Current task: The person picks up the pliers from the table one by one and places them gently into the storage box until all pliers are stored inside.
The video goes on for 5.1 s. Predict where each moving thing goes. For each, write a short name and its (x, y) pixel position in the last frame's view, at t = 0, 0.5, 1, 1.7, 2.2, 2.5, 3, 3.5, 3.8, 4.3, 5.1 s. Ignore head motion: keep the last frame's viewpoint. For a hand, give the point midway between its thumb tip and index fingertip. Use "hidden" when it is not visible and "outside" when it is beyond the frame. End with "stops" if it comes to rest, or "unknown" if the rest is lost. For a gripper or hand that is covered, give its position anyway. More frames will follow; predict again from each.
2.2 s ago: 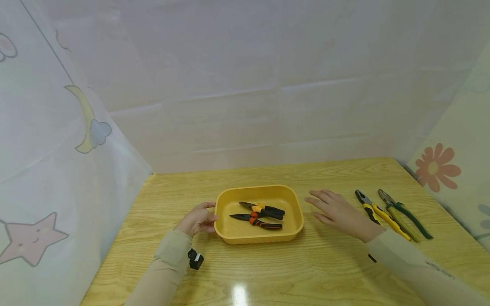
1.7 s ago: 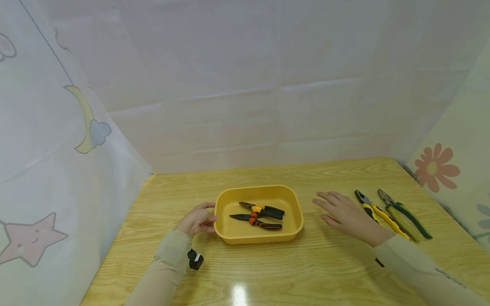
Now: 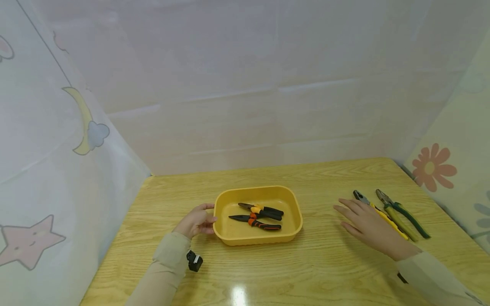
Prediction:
right hand: (343, 216) (351, 219) (353, 222) (360, 222) (368, 222) (374, 221) (376, 218) (377, 220) (375, 217) stops

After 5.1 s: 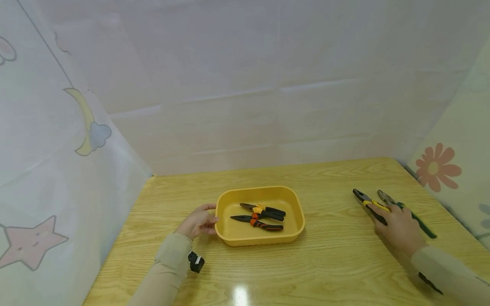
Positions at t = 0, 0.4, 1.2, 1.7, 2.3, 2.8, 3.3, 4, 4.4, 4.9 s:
yellow and black handled pliers: (374, 208) (372, 205) (363, 201) (359, 202) (349, 202) (339, 203) (325, 203) (311, 206) (301, 207) (292, 210)
right hand: (378, 214) (374, 211) (364, 207) (361, 209) (354, 209) (344, 211) (332, 212) (314, 213) (308, 217) (297, 219)

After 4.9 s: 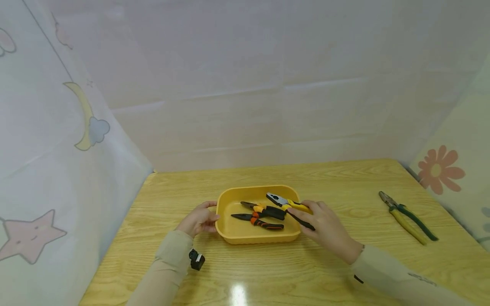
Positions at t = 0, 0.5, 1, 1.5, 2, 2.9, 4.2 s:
yellow and black handled pliers: (294, 209) (289, 211) (281, 214) (274, 213) (267, 215) (263, 227) (262, 227)
right hand: (298, 218) (292, 219) (285, 221) (281, 222) (275, 222) (270, 234) (287, 218)

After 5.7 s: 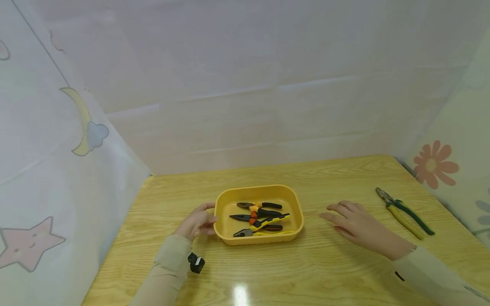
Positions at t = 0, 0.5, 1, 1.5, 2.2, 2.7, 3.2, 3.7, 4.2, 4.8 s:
right hand: (333, 222) (344, 223) (359, 225) (366, 228) (377, 228) (385, 221) (393, 217) (397, 216) stops

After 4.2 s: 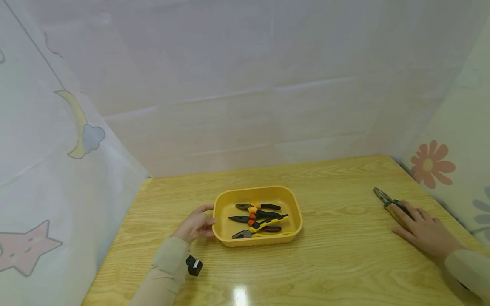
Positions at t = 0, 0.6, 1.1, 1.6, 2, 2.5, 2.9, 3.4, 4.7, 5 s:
green and yellow handled pliers: (397, 209) (397, 210) (398, 210) (400, 211) (402, 208) (396, 205) (387, 203) (381, 203) (362, 203) (356, 203)
right hand: (399, 218) (399, 216) (398, 213) (398, 212) (400, 210) (394, 208) (385, 208) (379, 208) (363, 211) (358, 211)

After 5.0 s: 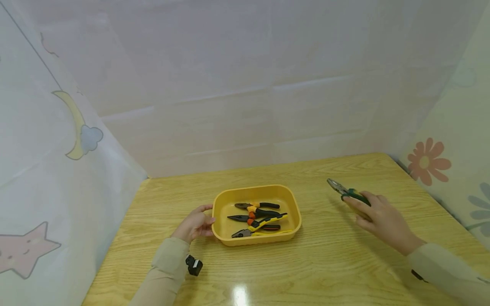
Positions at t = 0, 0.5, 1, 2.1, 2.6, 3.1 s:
green and yellow handled pliers: (354, 200) (344, 200) (331, 201) (295, 204) (280, 207) (270, 208)
right hand: (356, 209) (346, 209) (334, 209) (297, 211) (283, 217) (274, 217)

